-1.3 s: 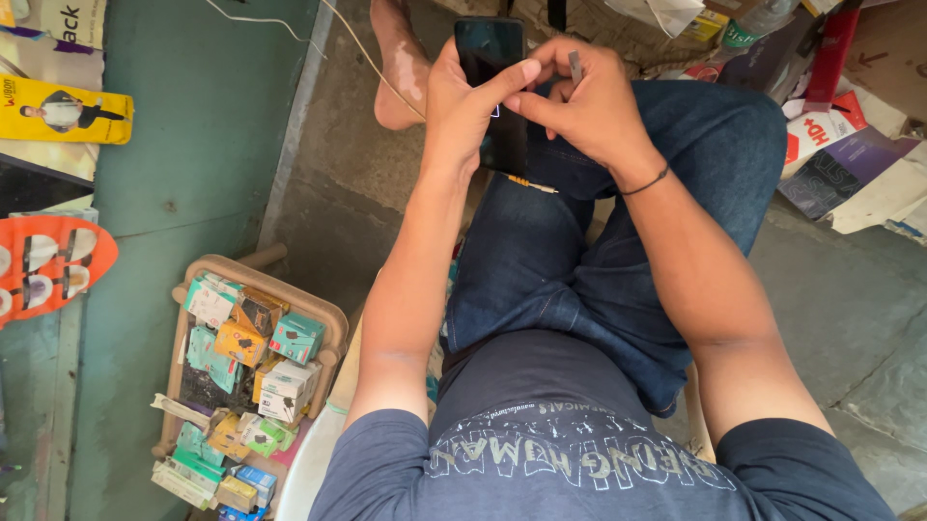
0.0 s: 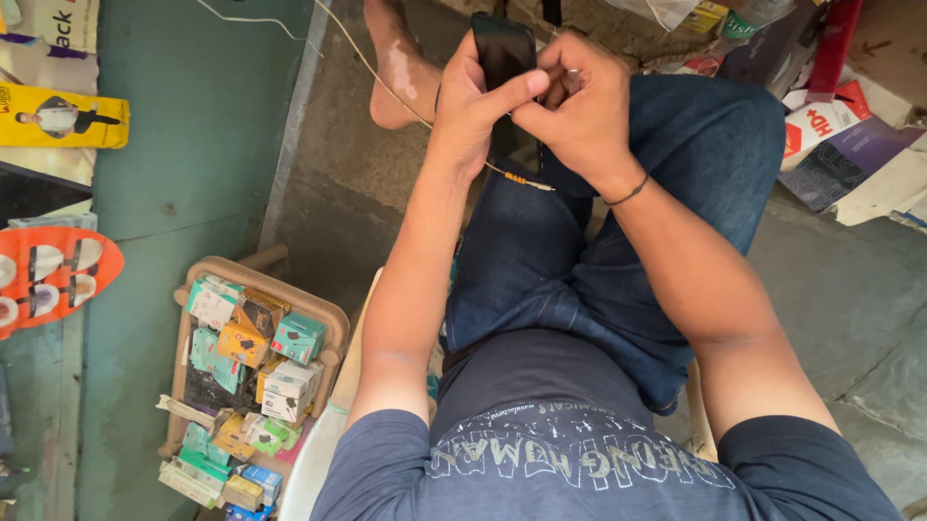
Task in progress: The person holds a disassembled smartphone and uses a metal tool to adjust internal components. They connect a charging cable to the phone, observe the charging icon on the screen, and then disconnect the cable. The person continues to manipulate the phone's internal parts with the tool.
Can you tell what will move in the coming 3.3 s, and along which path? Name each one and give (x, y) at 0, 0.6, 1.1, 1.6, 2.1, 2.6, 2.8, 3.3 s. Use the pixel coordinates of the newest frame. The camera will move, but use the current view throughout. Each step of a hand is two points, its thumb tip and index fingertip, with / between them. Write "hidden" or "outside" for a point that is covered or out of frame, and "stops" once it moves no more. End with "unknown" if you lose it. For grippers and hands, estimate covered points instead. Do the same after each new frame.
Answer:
black disassembled smartphone: (511, 93) (526, 96) (523, 98) (521, 101) (520, 102) (517, 103) (511, 116) (498, 132)
metal tweezers: (574, 81) (569, 102) (563, 114) (559, 120) (557, 124) (557, 125) (581, 97) (633, 41)
left hand: (535, 75)/(518, 45) (520, 67)/(506, 63) (511, 76)/(511, 67) (507, 82)/(508, 68) (503, 86)/(510, 68) (500, 84)/(511, 68) (483, 69)/(502, 66) (455, 82)/(485, 87)
right hand: (518, 94)/(542, 82) (512, 93)/(538, 94) (513, 97)/(538, 96) (512, 103)/(534, 98) (510, 104)/(531, 98) (507, 104)/(531, 96) (516, 93)/(526, 87) (711, 2)/(637, 15)

